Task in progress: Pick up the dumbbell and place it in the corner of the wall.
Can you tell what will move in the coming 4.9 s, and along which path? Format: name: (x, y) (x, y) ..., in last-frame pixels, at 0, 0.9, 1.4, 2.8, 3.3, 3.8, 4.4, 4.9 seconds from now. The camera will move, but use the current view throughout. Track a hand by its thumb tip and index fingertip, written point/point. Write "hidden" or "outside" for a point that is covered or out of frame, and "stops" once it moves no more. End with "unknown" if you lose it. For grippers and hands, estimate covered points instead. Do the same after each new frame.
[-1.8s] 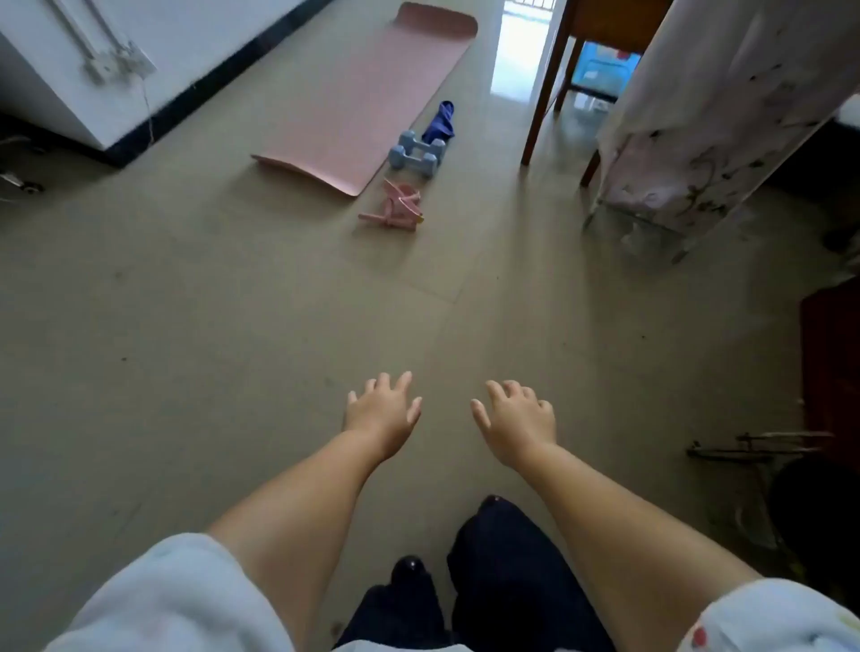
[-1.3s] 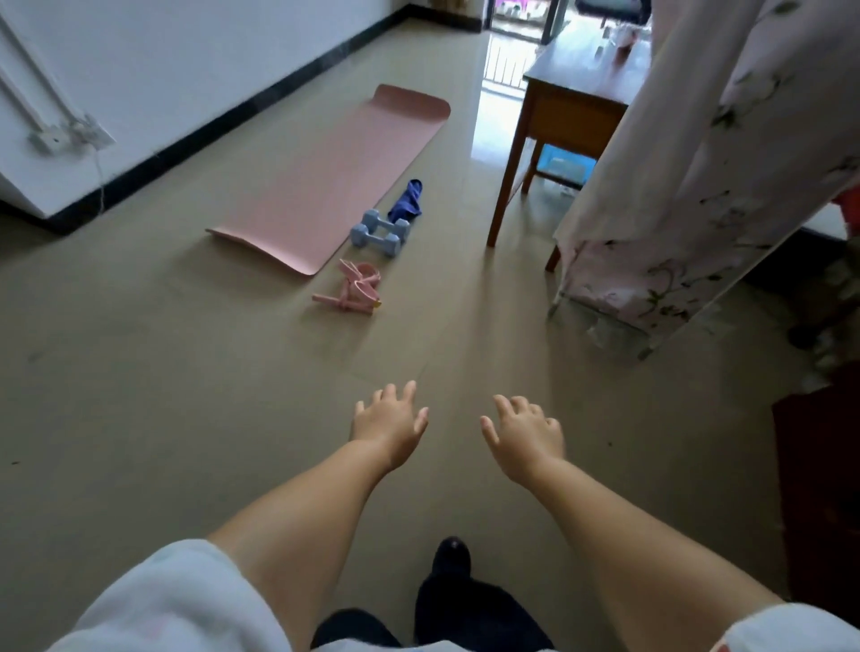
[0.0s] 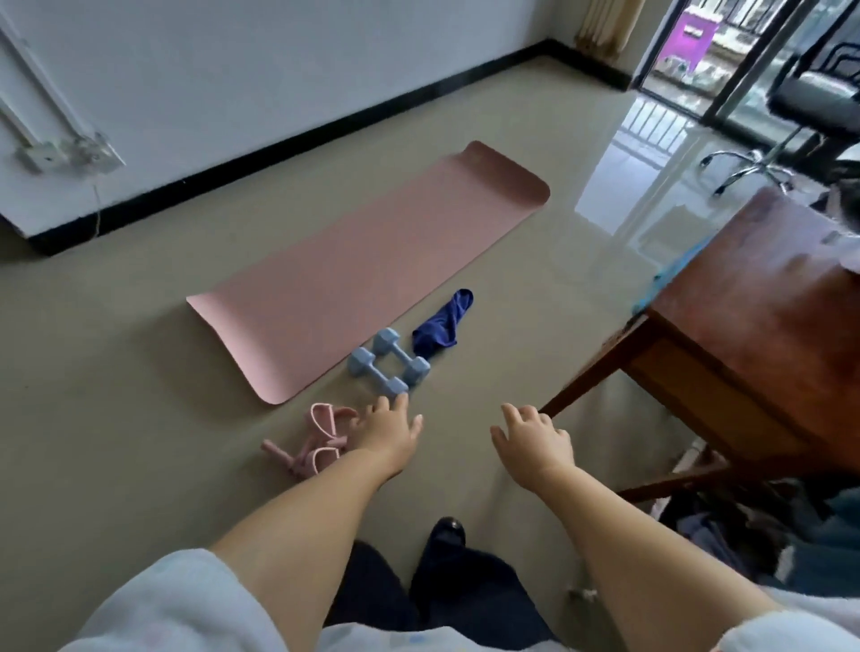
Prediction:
light blue dumbbell: (378, 375) (378, 375) (378, 375) (372, 287) (453, 207) (586, 129) (669, 78) (697, 51)
light blue dumbbell: (400, 355) (400, 355) (400, 355) (447, 258) (544, 211) (670, 151) (743, 97) (776, 55)
left hand: (417, 411)/(402, 393) (399, 278)/(386, 282) (380, 362)/(369, 370) (376, 281)/(378, 278) (464, 208)/(464, 203) (596, 133)/(598, 129) (676, 85)/(680, 77) (703, 54)/(706, 48)
right hand: (495, 419)/(506, 404) (435, 265)/(435, 263) (408, 345)/(409, 345) (431, 260)/(435, 258) (529, 208)/(534, 206) (656, 147)/(660, 144) (731, 95)/(736, 91) (763, 55)/(770, 49)

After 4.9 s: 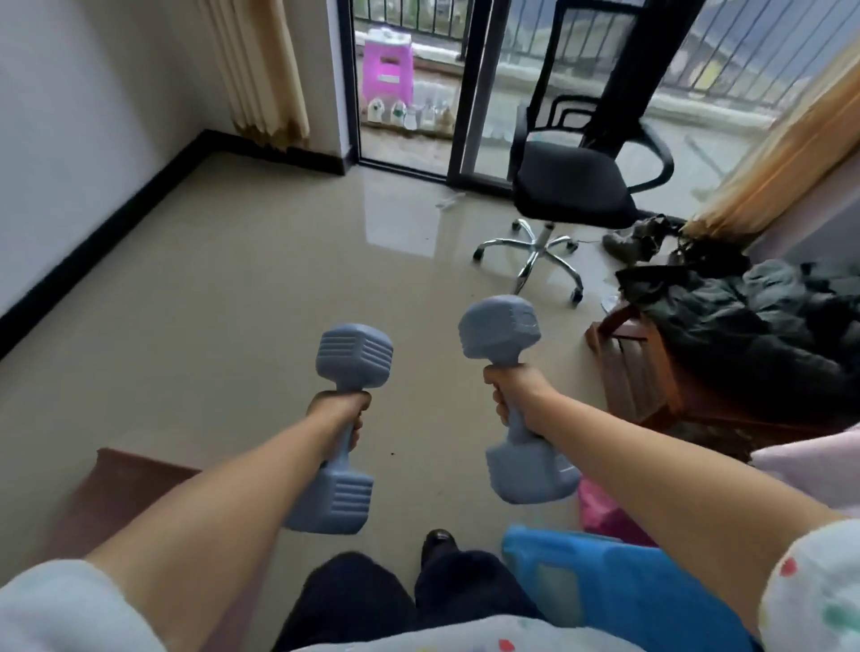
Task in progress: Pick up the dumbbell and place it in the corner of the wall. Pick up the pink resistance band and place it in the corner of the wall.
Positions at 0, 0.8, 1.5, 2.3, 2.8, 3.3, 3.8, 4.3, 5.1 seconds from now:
light blue dumbbell: (343, 428) (246, 191) (236, 109) (272, 152) (309, 212) (321, 216) stops
light blue dumbbell: (515, 401) (360, 168) (317, 81) (324, 140) (335, 203) stops
left hand: (365, 404)/(361, 404) (251, 139)/(248, 134) (234, 54)/(231, 50) (276, 104)/(274, 101) (312, 177)/(309, 175) (321, 180)/(319, 178) (304, 141)/(304, 142) (270, 34)/(273, 36) (213, 21)/(198, 19)
right hand: (487, 381)/(496, 382) (334, 141)/(337, 134) (293, 51)/(294, 44) (309, 108)/(311, 103) (324, 178)/(324, 176) (330, 182)/(330, 180) (324, 145)/(332, 150) (288, 30)/(299, 32) (242, 3)/(239, 6)

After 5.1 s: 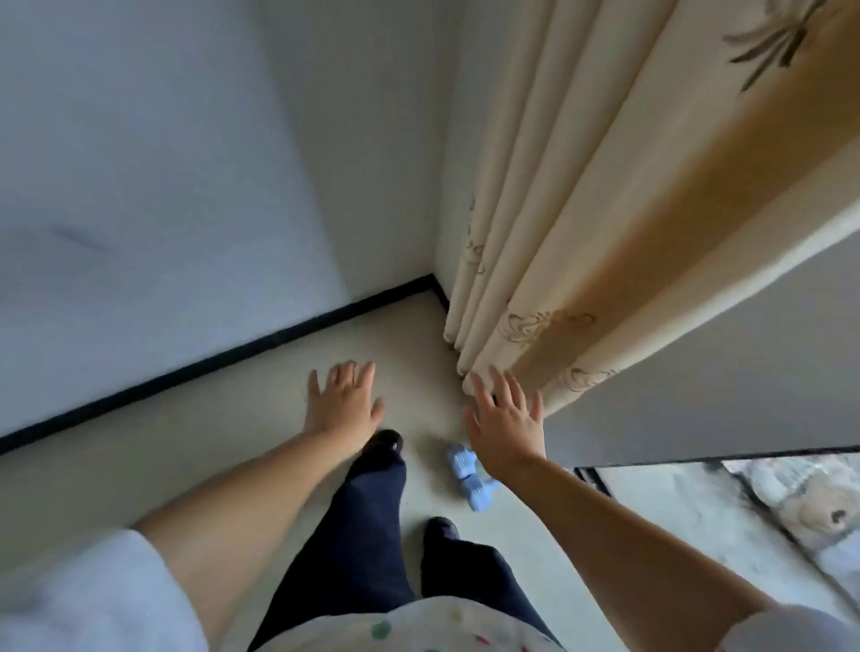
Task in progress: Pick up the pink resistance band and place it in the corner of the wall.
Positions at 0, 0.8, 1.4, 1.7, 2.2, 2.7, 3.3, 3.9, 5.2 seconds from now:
left hand: (379, 392)/(368, 355) outside unknown
right hand: (466, 399)/(476, 366) outside unknown

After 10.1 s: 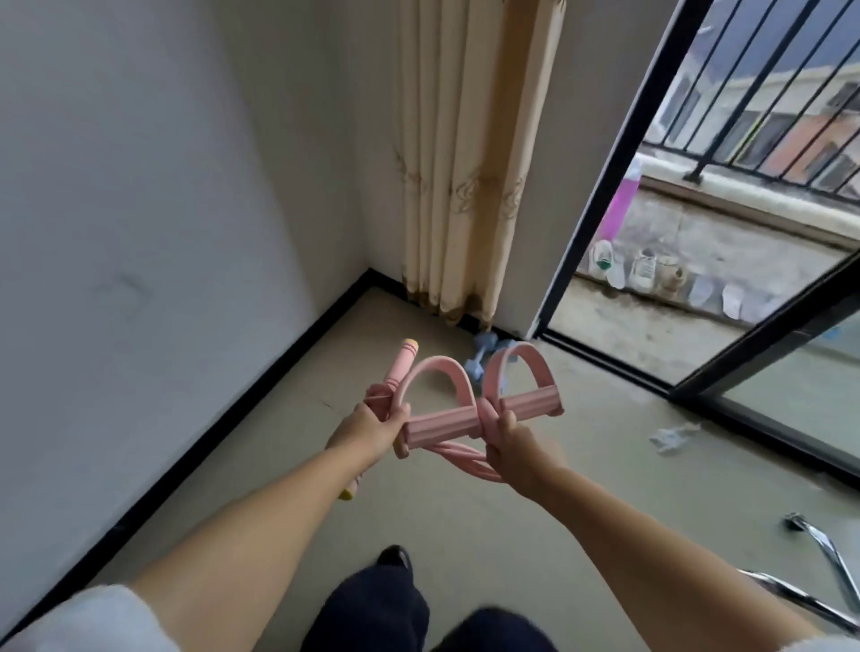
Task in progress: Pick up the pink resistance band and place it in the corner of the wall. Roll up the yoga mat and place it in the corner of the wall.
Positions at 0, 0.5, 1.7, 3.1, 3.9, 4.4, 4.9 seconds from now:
pink pedal resistance band: (465, 418) (435, 292) (439, 330) (415, 258) hidden hidden hidden
left hand: (405, 397)/(390, 417) (406, 270)/(393, 294) (417, 332)/(413, 331) (321, 288)/(290, 281) outside outside outside
right hand: (507, 443)/(500, 422) (452, 314)/(456, 322) (444, 336)/(452, 337) (353, 241)/(338, 229) outside outside outside

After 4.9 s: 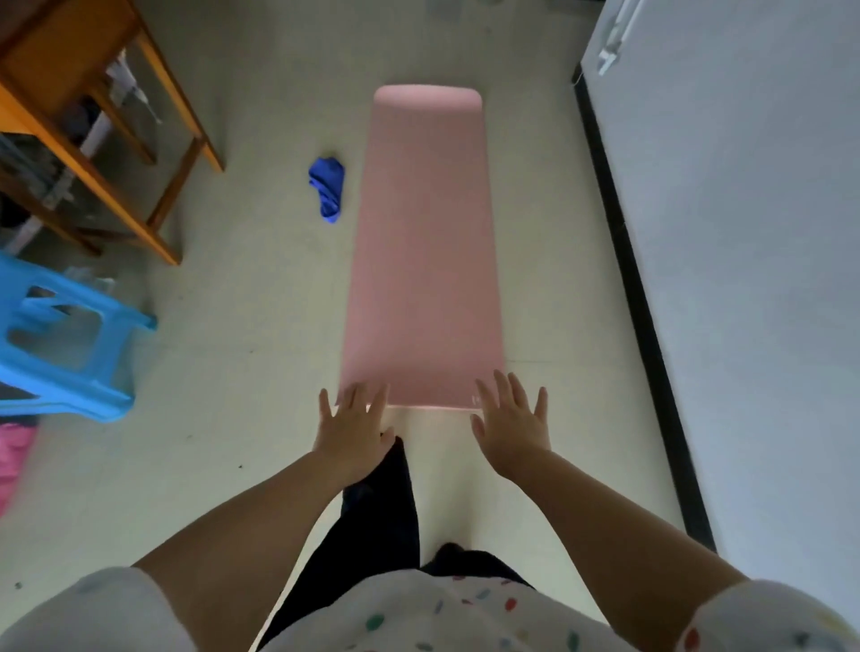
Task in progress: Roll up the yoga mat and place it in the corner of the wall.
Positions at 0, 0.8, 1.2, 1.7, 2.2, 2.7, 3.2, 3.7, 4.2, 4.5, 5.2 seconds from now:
pink yoga mat: (425, 242) (425, 242) (424, 344) (424, 335) (425, 329) (423, 328) (423, 327) (424, 312) (423, 303) (421, 318) (422, 312)
left hand: (392, 423)/(382, 379) (406, 396)/(408, 374) (411, 415)/(415, 406) (412, 389)/(418, 386) (405, 397)/(416, 381) (410, 401)/(409, 394) (408, 387)/(401, 375) (410, 389)/(413, 357) (410, 369)/(422, 351) (404, 387)/(410, 381) (409, 390)/(413, 356)
right hand: (475, 413)/(479, 377) (448, 379)/(448, 362) (441, 420)/(435, 409) (443, 390)/(448, 388) (440, 405)/(435, 387) (434, 396)/(430, 393) (435, 412)/(431, 388) (441, 380)/(435, 361) (438, 371)/(434, 354) (437, 388)/(433, 381) (435, 374)/(432, 356)

